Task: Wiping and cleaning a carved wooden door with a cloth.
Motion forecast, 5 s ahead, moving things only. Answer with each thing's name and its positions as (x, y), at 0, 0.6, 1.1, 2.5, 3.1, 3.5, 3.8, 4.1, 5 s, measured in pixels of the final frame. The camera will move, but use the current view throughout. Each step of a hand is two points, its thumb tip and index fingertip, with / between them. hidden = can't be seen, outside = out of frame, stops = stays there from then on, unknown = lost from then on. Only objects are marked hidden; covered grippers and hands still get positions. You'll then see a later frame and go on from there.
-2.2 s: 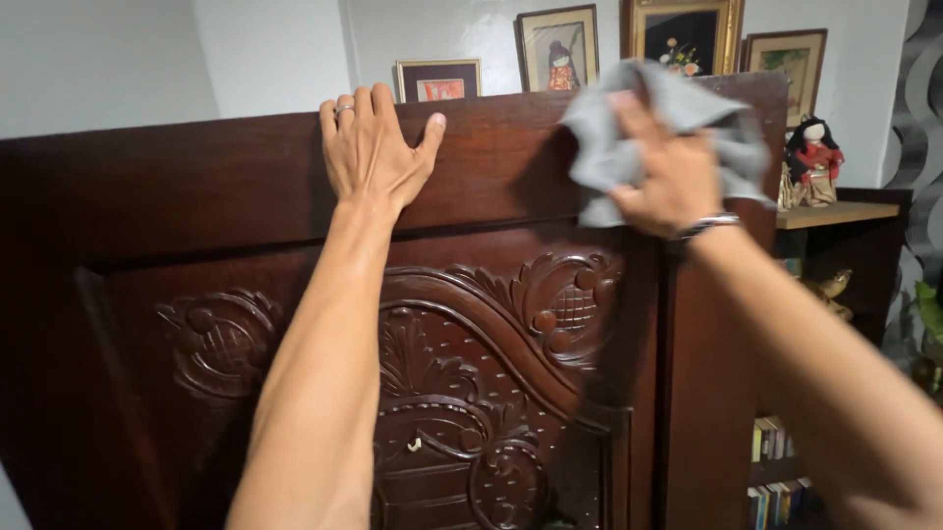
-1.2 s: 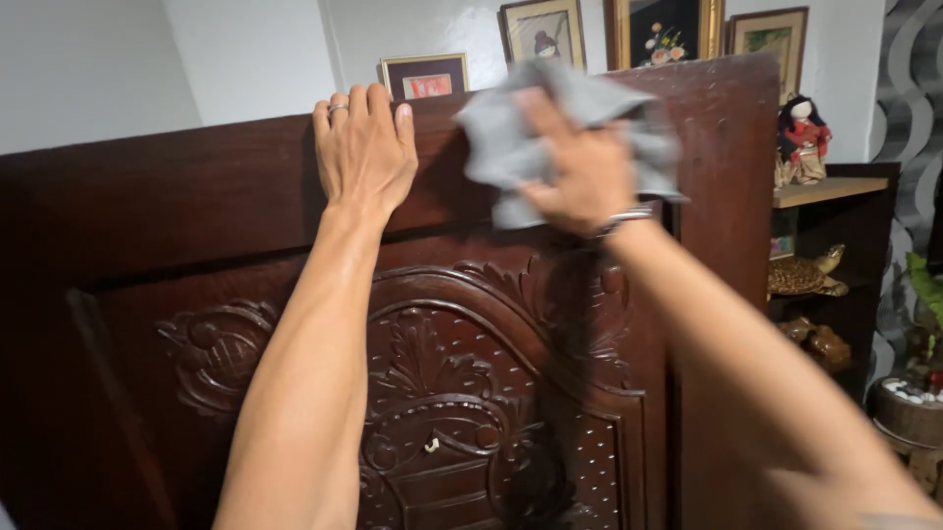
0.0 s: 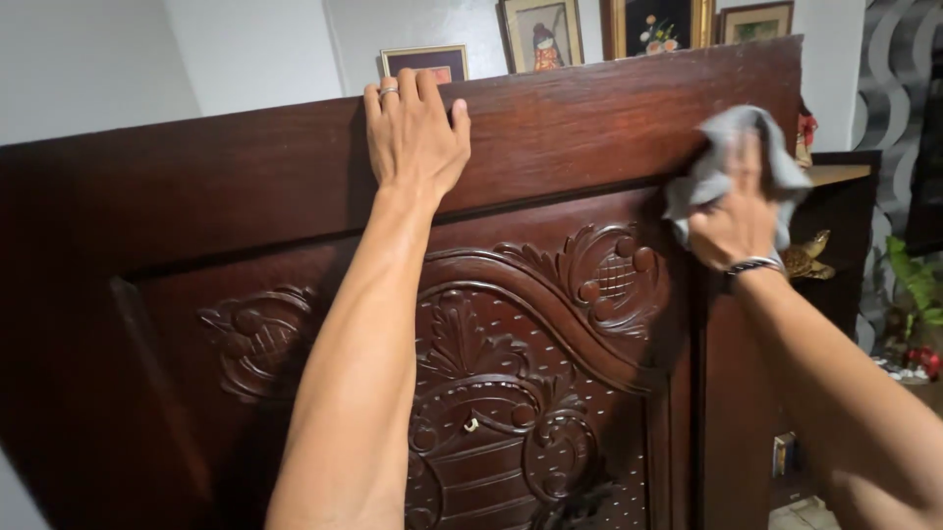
gray cleaning cloth: (737, 177) (456, 248) (717, 190) (543, 151) (727, 123) (527, 157) (583, 189) (747, 170) (686, 214)
left hand: (461, 102)/(433, 80) (438, 131)/(379, 101) (437, 133)/(374, 94) (437, 119)/(380, 68) (465, 120)/(418, 66) (448, 123)/(405, 63) (448, 139)/(400, 81) (451, 148)/(387, 73) (416, 180)/(390, 132)
right hand: (682, 209)/(716, 133) (440, 300)/(412, 224) (670, 213)/(717, 160) (494, 182)/(493, 121) (672, 128)/(706, 75) (473, 202)/(458, 106) (556, 235)/(565, 150) (681, 197)/(725, 143) (642, 229)/(657, 179)

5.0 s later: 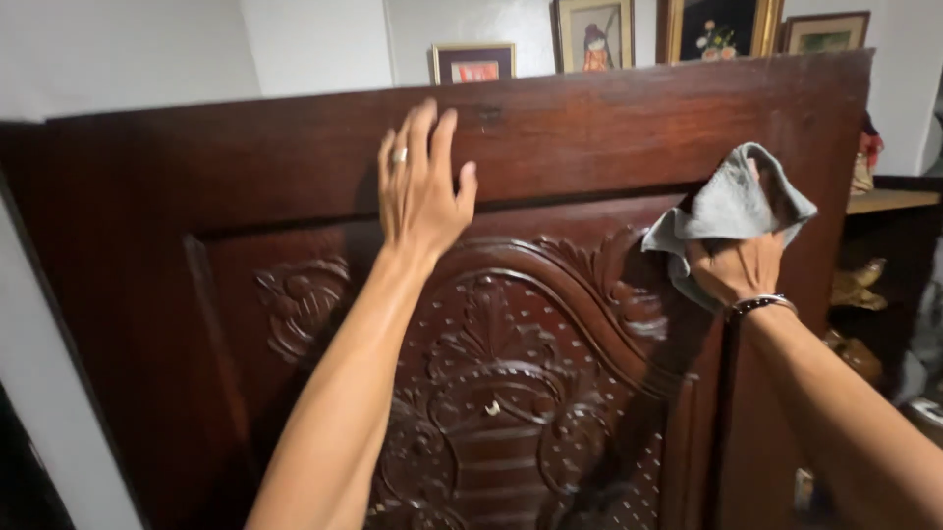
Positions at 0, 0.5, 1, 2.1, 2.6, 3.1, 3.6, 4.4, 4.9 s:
gray cleaning cloth: (731, 218) (555, 261) (675, 246) (701, 207) (635, 222) (651, 166) (673, 167) (610, 150) (833, 146)
left hand: (466, 164)/(447, 116) (493, 313)/(480, 288) (506, 323)/(499, 295) (502, 401)/(492, 396) (502, 235)/(495, 193) (489, 134)/(451, 74) (517, 129)/(493, 68) (549, 122)/(525, 71) (557, 106)/(518, 61)
right hand: (683, 230)/(703, 181) (528, 298)/(506, 234) (635, 266)/(648, 213) (657, 215)/(682, 174) (624, 263)/(636, 190) (613, 208)/(613, 141) (650, 203)/(669, 124) (585, 176)/(592, 84) (780, 143)/(811, 99)

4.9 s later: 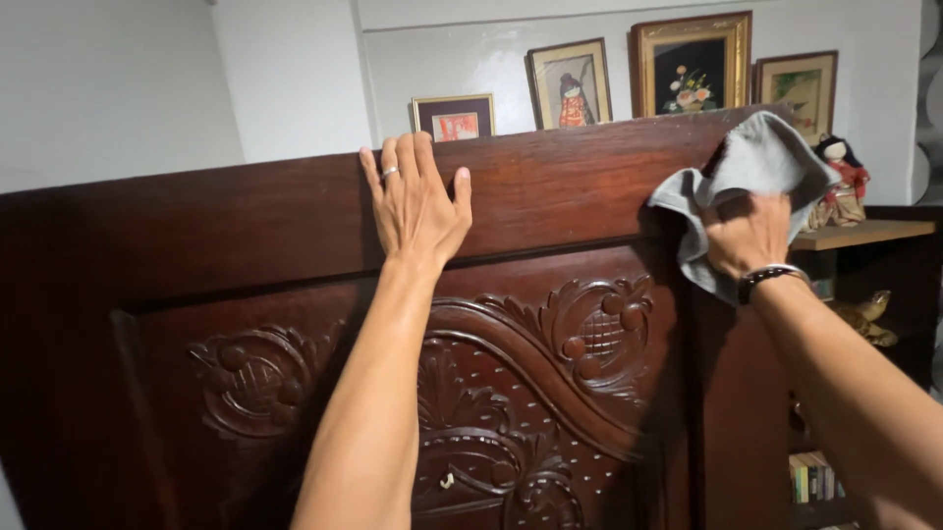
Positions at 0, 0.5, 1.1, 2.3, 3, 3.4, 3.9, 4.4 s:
gray cleaning cloth: (747, 194) (492, 211) (729, 185) (640, 173) (759, 182) (580, 193) (682, 178) (636, 185)
left hand: (464, 177)/(422, 140) (445, 195)/(421, 143) (461, 189)/(409, 142) (463, 187)/(427, 139) (466, 198)/(419, 147) (460, 193)/(421, 147) (461, 196)/(430, 155) (452, 186)/(429, 152)
right hand: (696, 194)/(721, 151) (470, 237)/(447, 161) (687, 185)/(725, 129) (582, 197)/(599, 144) (734, 199)/(757, 126) (537, 213)/(547, 190) (660, 205)/(670, 121) (586, 202)/(598, 156)

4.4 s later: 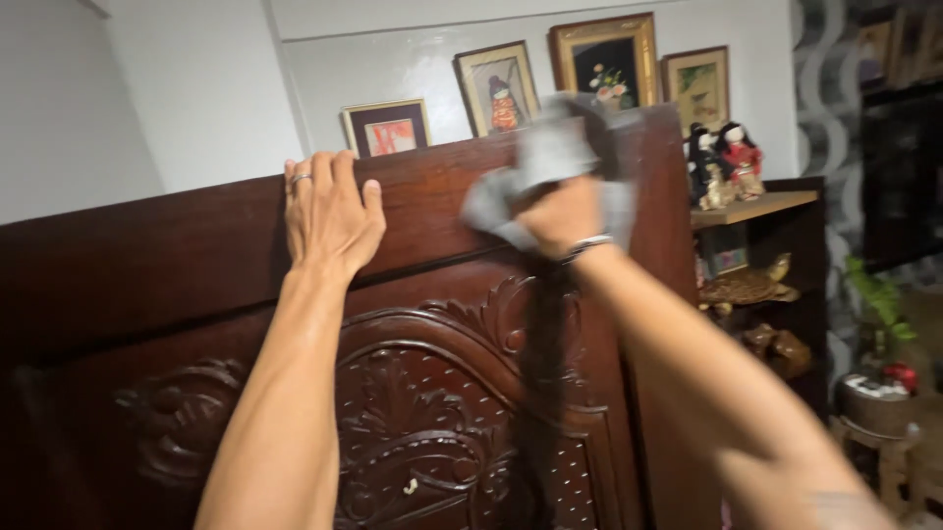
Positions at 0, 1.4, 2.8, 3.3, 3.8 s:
gray cleaning cloth: (557, 177) (264, 313) (528, 209) (194, 264) (374, 222)
left hand: (376, 189)/(349, 156) (377, 182)/(357, 158) (77, 213)/(45, 222) (33, 221)/(9, 221) (19, 219)/outside
right hand: (512, 196)/(519, 150) (270, 340)/(235, 289) (510, 236)/(515, 154) (139, 283)/(142, 209) (367, 248)/(348, 158)

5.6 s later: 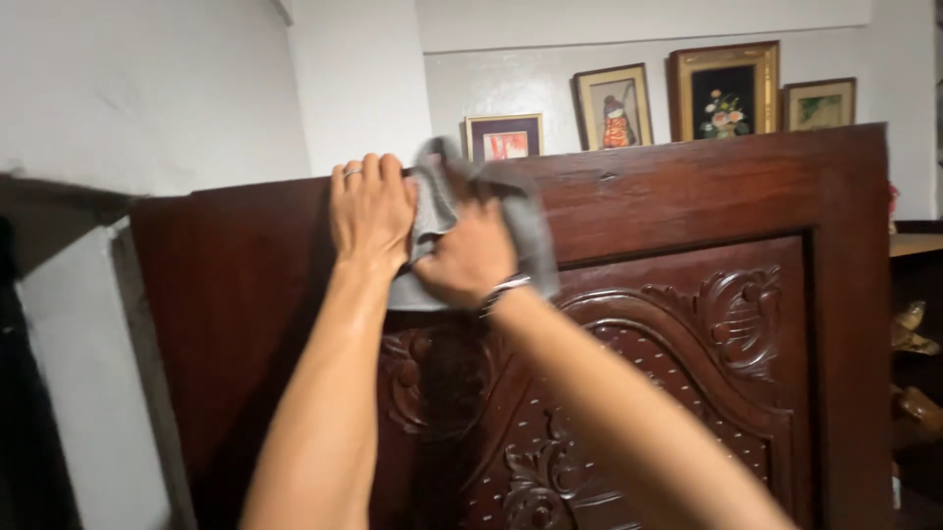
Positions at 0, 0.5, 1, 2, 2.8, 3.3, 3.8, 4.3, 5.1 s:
gray cleaning cloth: (471, 233) (744, 210) (482, 232) (649, 202) (802, 214) (451, 250) (570, 204) (672, 193) (628, 237)
left hand: (420, 182)/(388, 172) (416, 181)/(382, 165) (421, 175)/(389, 170) (423, 182)/(399, 170) (424, 191)/(390, 170) (428, 173)/(390, 177) (444, 196)/(388, 160) (422, 194)/(387, 161) (425, 189)/(393, 164)
right hand: (415, 243)/(415, 183) (720, 226)/(760, 152) (430, 270)/(473, 252) (560, 201)/(585, 195) (763, 207)/(822, 165) (391, 302)/(393, 222) (546, 229)/(550, 150) (612, 186)/(632, 172) (600, 268)/(620, 189)

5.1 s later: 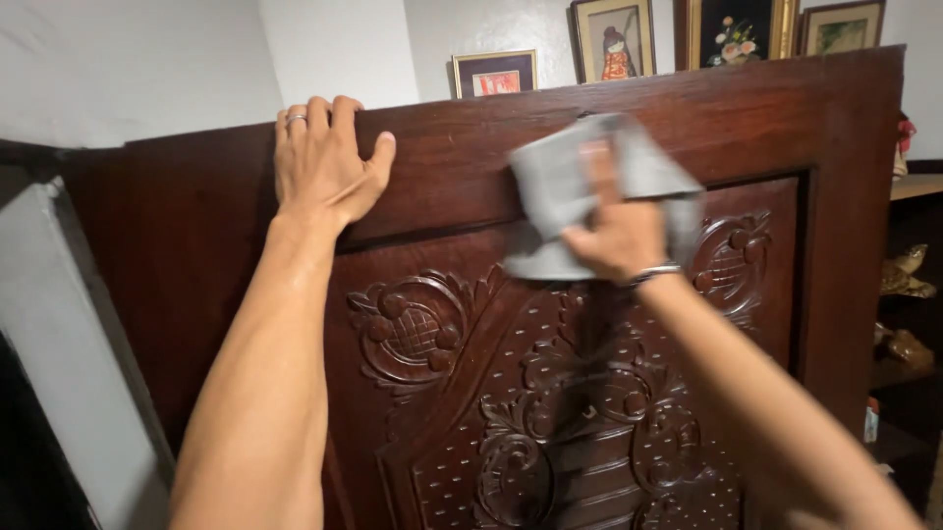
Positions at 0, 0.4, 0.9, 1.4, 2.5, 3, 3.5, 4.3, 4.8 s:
gray cleaning cloth: (601, 196) (560, 190) (481, 168) (737, 148) (754, 171) (283, 243) (760, 159) (421, 192) (453, 192)
left hand: (385, 139)/(351, 110) (385, 148)/(342, 103) (386, 129)/(350, 110) (386, 139)/(346, 104) (397, 134)/(353, 107) (402, 134)/(364, 114) (404, 131)/(365, 108) (382, 134)/(372, 98) (364, 126)/(376, 105)
right hand: (572, 227)/(596, 144) (514, 244)/(515, 161) (455, 197)/(454, 110) (680, 160)/(705, 135) (702, 160)/(763, 132) (277, 264)/(247, 213) (719, 160)/(770, 108) (365, 232)/(360, 166) (474, 128)/(508, 97)

